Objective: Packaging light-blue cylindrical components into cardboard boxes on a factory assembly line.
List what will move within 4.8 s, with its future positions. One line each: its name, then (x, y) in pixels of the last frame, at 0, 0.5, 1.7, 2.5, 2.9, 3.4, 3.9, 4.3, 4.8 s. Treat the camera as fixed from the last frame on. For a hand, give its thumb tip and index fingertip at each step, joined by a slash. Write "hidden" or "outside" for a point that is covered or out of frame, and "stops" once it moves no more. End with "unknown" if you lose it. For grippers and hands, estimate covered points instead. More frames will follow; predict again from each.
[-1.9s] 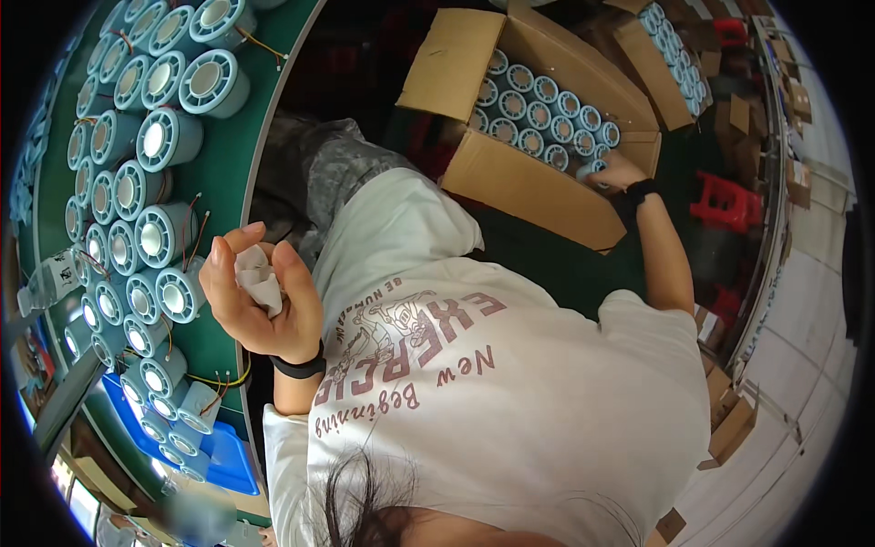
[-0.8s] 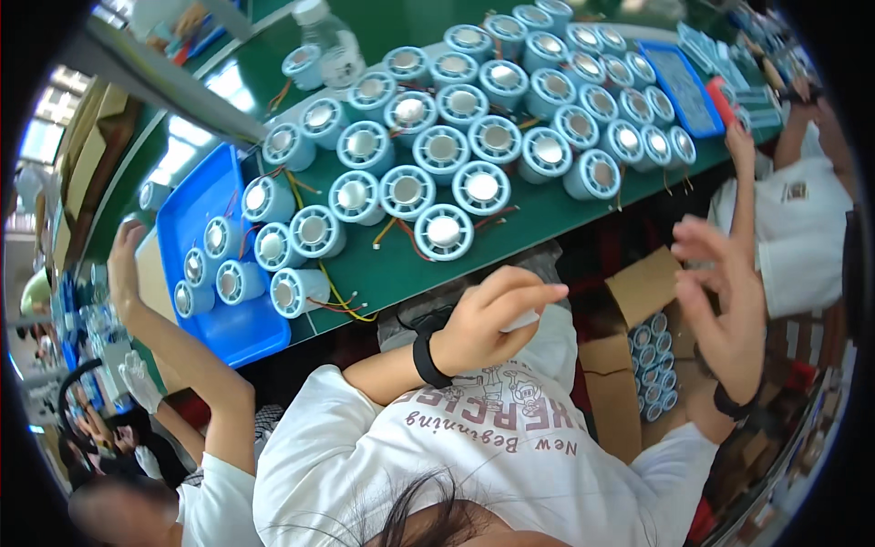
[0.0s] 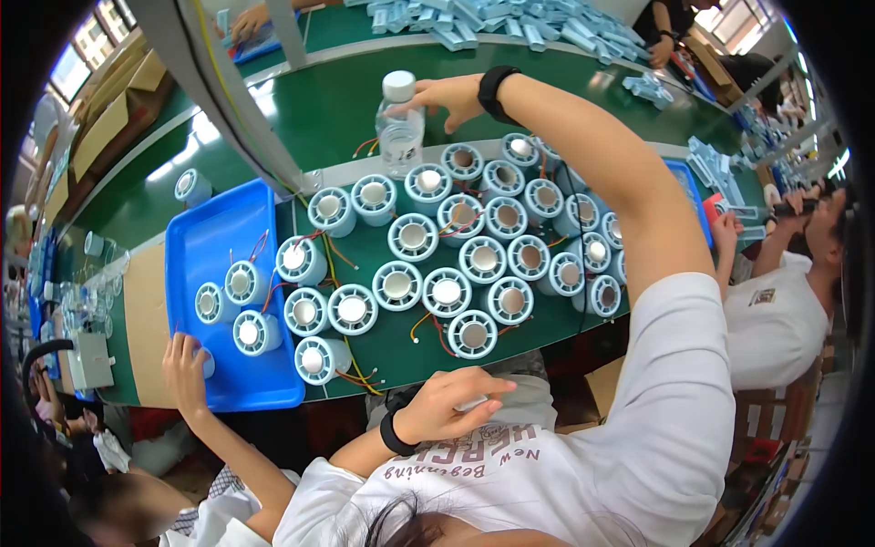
crumpled white wiping cloth: (472, 402) (486, 404) (554, 406) (593, 405) (555, 398) (500, 385) (441, 369) (456, 385) (478, 409)
light-blue cylindrical component: (418, 125) (495, 108) (602, 384) (615, 486) hidden hidden hidden hidden hidden
light-blue cylindrical component: (509, 299) (509, 299) (509, 299) (509, 299) (509, 299) (509, 299) (507, 312) (507, 315) (526, 384)
left hand: (495, 403)/(509, 385) (511, 414)/(513, 370) (574, 355)/(585, 398) (619, 381)/(612, 373) (595, 392)/(597, 370) (517, 393)/(505, 380) (471, 362)/(441, 335) (472, 366)/(445, 333) (512, 424)/(491, 357)
right hand: (447, 130)/(387, 114) (522, 109)/(482, 68) (624, 412)/(602, 346) (611, 487)/(614, 488) (601, 492)/(606, 495) (553, 350)/(538, 324) (513, 333)/(497, 297) (508, 351)/(516, 295) (567, 414)/(517, 334)

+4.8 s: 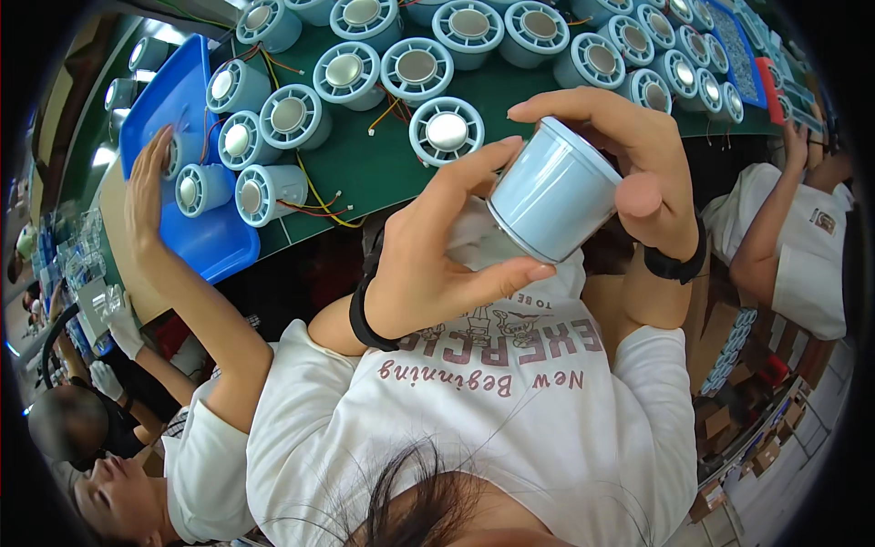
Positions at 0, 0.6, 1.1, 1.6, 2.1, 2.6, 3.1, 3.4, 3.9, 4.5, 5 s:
crumpled white wiping cloth: (472, 232) (511, 249) (483, 237) (401, 235) (350, 207) (386, 265) (490, 248) (492, 239) (479, 247) (348, 210) (338, 224)
light-blue cylindrical component: (554, 190) (582, 211) (561, 208) (450, 194) (361, 159) (347, 152) stops
light-blue cylindrical component: (535, 31) (535, 31) (535, 31) (535, 31) (537, 34) (551, 19) (558, 196) (563, 194) (552, 192) (538, 101) (510, 85)
left hand: (532, 262)/(489, 139) (571, 281)/(550, 165) (549, 301)/(521, 159) (466, 255)/(409, 161) (392, 181)/(317, 145) (445, 255)/(376, 194) (545, 272)/(547, 186) (540, 254)/(559, 205) (532, 272)/(535, 196) (392, 188)/(317, 138) (393, 198)/(346, 149)
right hand: (652, 246)/(533, 103) (739, 210)/(565, 149) (727, 216)/(534, 127) (435, 262)/(408, 149) (543, 52)/outside (571, 64)/outside (615, 153)/(545, 106) (657, 147)/(550, 120) (641, 155)/(557, 104) (531, 146)/(520, 53) (533, 107)/(507, 20)

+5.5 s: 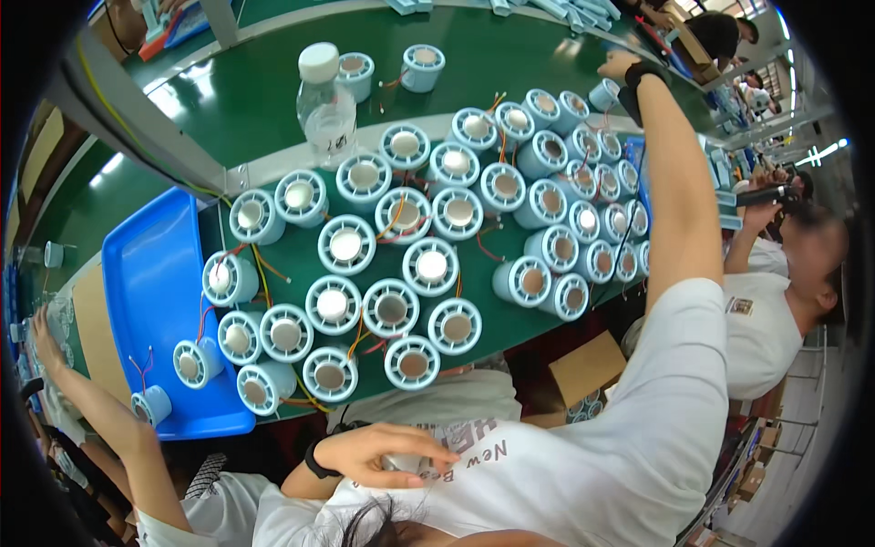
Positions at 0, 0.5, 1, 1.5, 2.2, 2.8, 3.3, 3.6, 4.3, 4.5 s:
crumpled white wiping cloth: hidden hidden hidden (435, 449) (458, 485) hidden hidden hidden (543, 449) (546, 452)
light-blue cylindrical component: (603, 94) (545, 54) (555, 140) (543, 365) (563, 424) (608, 398) (600, 403) (600, 404) (577, 416) (574, 415)
light-blue cylindrical component: (421, 67) (421, 67) (482, 54) (483, 381) (494, 442) (565, 400) (611, 379) (610, 376) hidden hidden
left hand: (422, 486)/(453, 466) (438, 447)/(472, 415) (420, 494)/(449, 458) (490, 460)/(438, 376) (460, 427)/(526, 438) (523, 435)/(517, 381) (551, 426)/(552, 391) (548, 429)/(557, 397) (572, 414)/(574, 421) (565, 436)/(568, 426)
right hand: (594, 69)/(605, 59) (529, 53)/(518, 35) (505, 76)/(465, 27) (516, 435)/(468, 343) (547, 433)/(514, 431) (584, 432)/(587, 380) (603, 380)/(614, 382) (613, 374)/(623, 381) (660, 458)/(627, 354) (660, 454)/(614, 354)

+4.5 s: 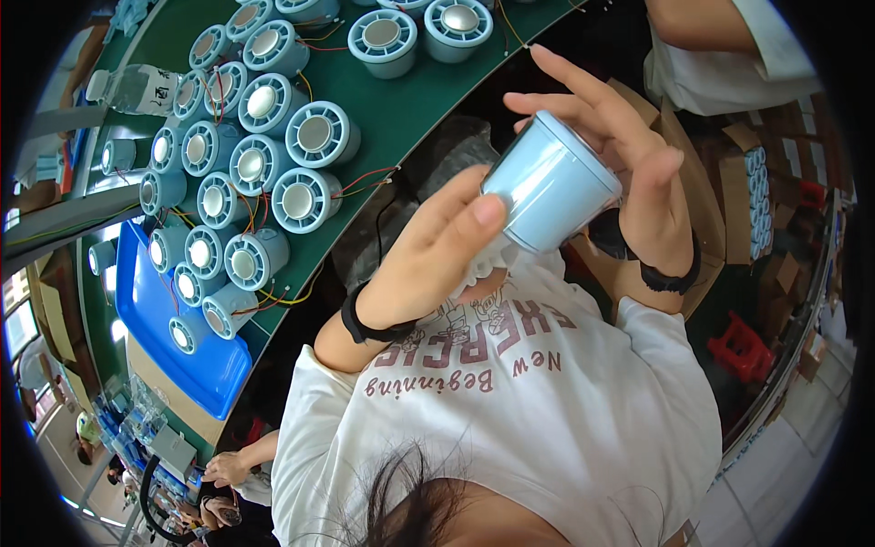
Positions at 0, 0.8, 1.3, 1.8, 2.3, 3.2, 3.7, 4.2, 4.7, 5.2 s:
crumpled white wiping cloth: (492, 258) (481, 215) (475, 192) hidden hidden (276, 290) (346, 313) (386, 306) (452, 231) (518, 208)
light-blue cylindrical component: (550, 182) (660, 147) (652, 157) hidden hidden hidden hidden hidden hidden (657, 166)
light-blue cylindrical component: (118, 155) hidden hidden hidden (147, 63) (288, 179) (402, 214) (430, 195) (686, 129) (674, 187)
left hand: (496, 217)/(531, 200) (526, 201)/(532, 147) (509, 194)/(504, 135) (441, 249)/(429, 207) (335, 312)/(327, 300) (340, 233)/(195, 211) (266, 273)/(390, 223) (304, 199)/(454, 206) (385, 147)/(518, 211) (496, 123)/(550, 190)
right hand: (719, 207)/(537, 51) (656, 162)/(672, 125) (635, 163)/(663, 155) unknown

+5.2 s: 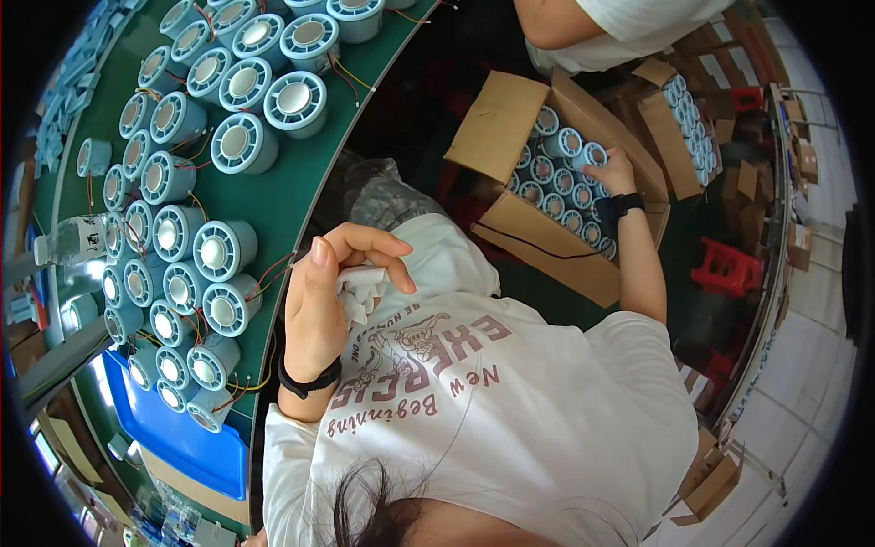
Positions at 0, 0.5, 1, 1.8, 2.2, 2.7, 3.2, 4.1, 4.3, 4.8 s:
crumpled white wiping cloth: (361, 291) (331, 341) (305, 386) (228, 418) (255, 380) (263, 388) (310, 345) hidden hidden hidden
light-blue cylindrical component: (93, 156) (93, 156) (93, 156) (100, 298) (270, 301) (294, 296) (364, 247) (598, 164) hidden hidden
left hand: (306, 233)/(401, 252) (331, 289)/(377, 286) (272, 378)/(310, 361) (250, 378)/(154, 376) (308, 371)/(211, 305) (287, 387)/(228, 295) (262, 339)/(310, 268) (354, 251)/(367, 215) (354, 288)/(374, 247) (269, 368)/(276, 326)
right hand: (583, 168)/(606, 152) (561, 113)/(571, 80) unknown

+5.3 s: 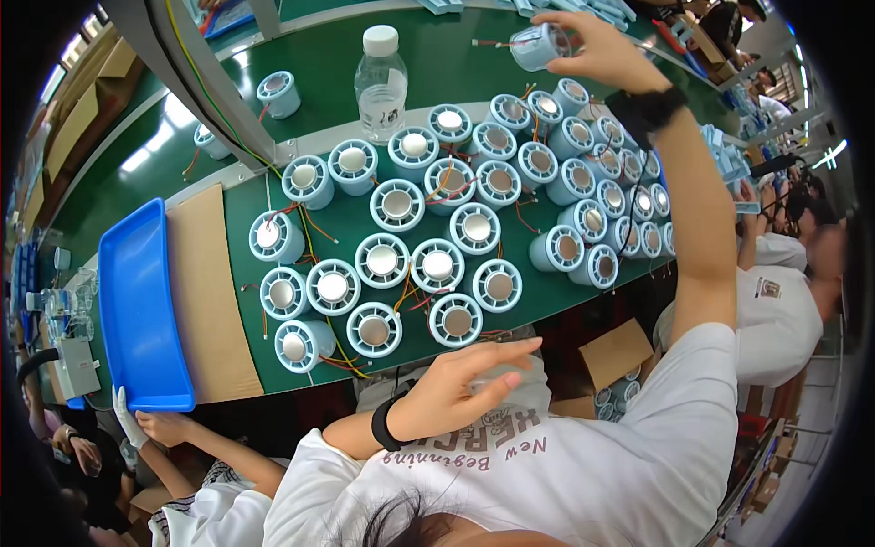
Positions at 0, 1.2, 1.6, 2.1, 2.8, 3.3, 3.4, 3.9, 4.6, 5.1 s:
crumpled white wiping cloth: hidden (550, 387) (567, 389) (582, 391) hidden hidden hidden hidden (480, 450) (505, 405)
light-blue cylindrical component: (540, 45) (588, 353) (667, 394) (634, 426) hidden hidden hidden hidden hidden hidden
light-blue cylindrical component: (278, 93) (278, 93) (278, 93) (278, 93) (278, 93) (463, 73) (448, 62) hidden hidden (579, 408)
light-blue cylindrical component: (212, 138) (212, 138) (212, 138) (212, 138) (212, 138) (350, 95) (370, 92) (441, 85) (537, 493) (549, 354)
left hand: (513, 383)/(533, 343) (558, 337)/(588, 368) (599, 370)/(596, 365) (602, 370)/(603, 360) (547, 430)/(561, 414) (483, 441)/(509, 407) (478, 422)/(503, 391) (503, 407)/(522, 383) (523, 444)/(494, 390) (541, 407)/(534, 351)
right hand: (552, 63)/(537, 20) (622, 383)/(611, 329) (658, 404)/(676, 382) (622, 425)/(642, 427) (662, 167)/(662, 107) (474, 85)/(448, 52) (457, 76)/(428, 45) (485, 101)/(446, 55) (575, 410)/(567, 314) (558, 416)/(564, 337)

